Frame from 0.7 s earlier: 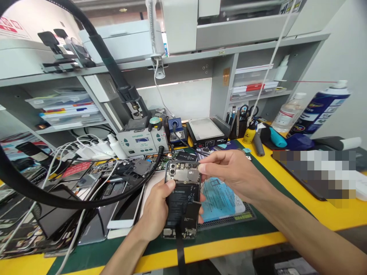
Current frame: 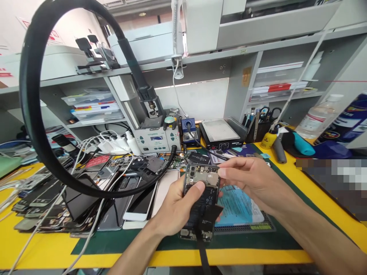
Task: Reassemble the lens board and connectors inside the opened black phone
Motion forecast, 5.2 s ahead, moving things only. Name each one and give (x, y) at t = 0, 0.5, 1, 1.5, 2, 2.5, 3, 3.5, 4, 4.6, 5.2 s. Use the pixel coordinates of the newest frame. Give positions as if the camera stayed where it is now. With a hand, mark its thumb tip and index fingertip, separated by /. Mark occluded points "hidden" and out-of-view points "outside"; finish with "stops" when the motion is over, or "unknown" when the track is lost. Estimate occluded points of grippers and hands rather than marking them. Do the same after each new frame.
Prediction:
opened black phone: (201, 202) (205, 201) (206, 202) (206, 203) (202, 200) (202, 201) (203, 200) (201, 201) (198, 200) (196, 203) (193, 203)
left hand: (207, 182)/(211, 179) (208, 187)/(212, 192) (210, 189)/(214, 191) (210, 191)/(214, 195) (205, 185)/(210, 191) (207, 187)/(211, 190) (207, 184)/(210, 192) (207, 185)/(208, 193) (205, 183)/(210, 188) (204, 181)/(209, 184) (201, 178)/(203, 186)
right hand: (217, 172)/(219, 172) (207, 175)/(202, 171) (208, 175)/(206, 175) (211, 176)/(206, 178) (219, 184)/(208, 179) (215, 181)/(212, 180) (216, 175)/(213, 178) (215, 176)/(213, 181) (217, 190)/(207, 177) (211, 187)/(202, 172) (207, 182)/(199, 172)

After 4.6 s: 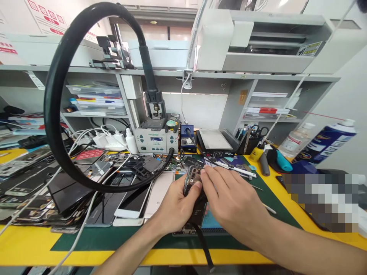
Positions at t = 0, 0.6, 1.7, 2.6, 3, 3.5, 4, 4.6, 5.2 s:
opened black phone: (194, 200) (192, 200) (192, 205) (194, 204) (193, 204) (190, 204) (187, 209) (188, 203) (189, 204)
left hand: (203, 181)/(206, 185) (201, 178)/(201, 186) (200, 183)/(200, 184) (204, 182)/(205, 187) (204, 183)/(206, 189) (207, 183)/(206, 191) (208, 184)/(207, 195) (205, 181)/(204, 188) (205, 184)/(206, 189)
right hand: (210, 186)/(202, 173) (206, 182)/(199, 173) (210, 181)/(205, 192) (211, 179)/(208, 187) (209, 180)/(209, 186) (206, 180)/(206, 186) (203, 182)/(204, 190) stops

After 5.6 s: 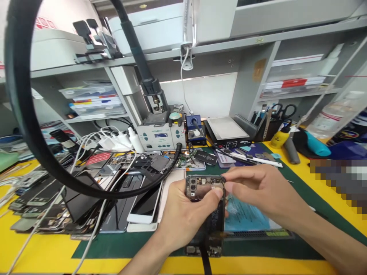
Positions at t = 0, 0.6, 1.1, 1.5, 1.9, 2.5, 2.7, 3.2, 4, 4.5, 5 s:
left hand: (227, 188)/(229, 199) (226, 191)/(226, 206) (225, 190)/(227, 199) (220, 186)/(225, 187) (221, 188)/(228, 182) (227, 191)/(236, 202) (227, 191)/(235, 206) (226, 192)/(236, 207) (230, 194)/(238, 211) (231, 191)/(236, 198) (227, 186)/(231, 204)
right hand: (222, 185)/(218, 186) (223, 188)/(222, 190) (223, 187)/(223, 188) (221, 190)/(217, 186) (225, 191)/(219, 188) (229, 193)/(222, 193) (229, 193)/(223, 193) (230, 192)/(228, 200) (228, 194)/(227, 200) (224, 185)/(224, 192) (222, 184)/(221, 190)

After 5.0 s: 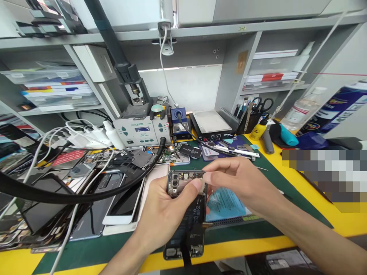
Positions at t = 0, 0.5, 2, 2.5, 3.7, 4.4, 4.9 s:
opened black phone: (185, 214) (185, 213) (187, 209) (185, 207) (194, 202) (204, 183) (209, 187)
left hand: (206, 179)/(210, 197) (206, 180)/(208, 199) (209, 177)/(204, 184) (205, 175)/(203, 183) (201, 182)/(206, 174) (206, 174)/(207, 156) (210, 166)/(197, 149)
right hand: (202, 177)/(201, 183) (199, 177)/(202, 183) (199, 174)/(198, 173) (198, 175)/(192, 172) (209, 165)/(200, 161) (210, 186)/(204, 183) (209, 187)/(223, 192)

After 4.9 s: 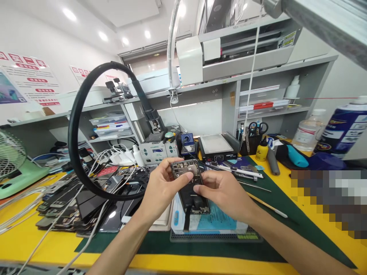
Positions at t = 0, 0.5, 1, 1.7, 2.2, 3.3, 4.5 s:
opened black phone: (191, 188) (198, 196) (198, 199) (199, 196) (195, 197) (196, 199) (197, 205)
left hand: (191, 172)/(185, 161) (198, 168)/(193, 173) (197, 168)/(193, 173) (188, 170)/(187, 173) (195, 171)/(195, 172) (197, 178)/(207, 170) (198, 182)/(205, 187)
right hand: (191, 189)/(202, 194) (197, 189)/(199, 196) (196, 193)/(198, 196) (197, 191)/(198, 197) (201, 180)/(195, 173) (206, 184)/(201, 183) (207, 185)/(207, 190)

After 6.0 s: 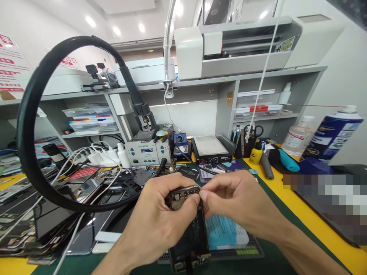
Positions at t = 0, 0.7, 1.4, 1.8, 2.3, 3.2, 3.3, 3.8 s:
opened black phone: (188, 228) (188, 233) (191, 225) (193, 211) (193, 198) (193, 199) (193, 198) (189, 200)
left hand: (197, 195)/(205, 206) (193, 187)/(198, 194) (191, 178)/(195, 183) (172, 162)/(194, 176) (176, 174)/(221, 201) (176, 176)/(218, 193) (176, 175)/(220, 192) (171, 172)/(212, 198)
right hand: (199, 195)/(199, 206) (196, 202)/(194, 207) (193, 199)/(194, 189) (200, 182)/(201, 176) (209, 173)/(209, 170) (207, 181)/(209, 171) (207, 180)/(209, 171) (211, 170)/(207, 168)

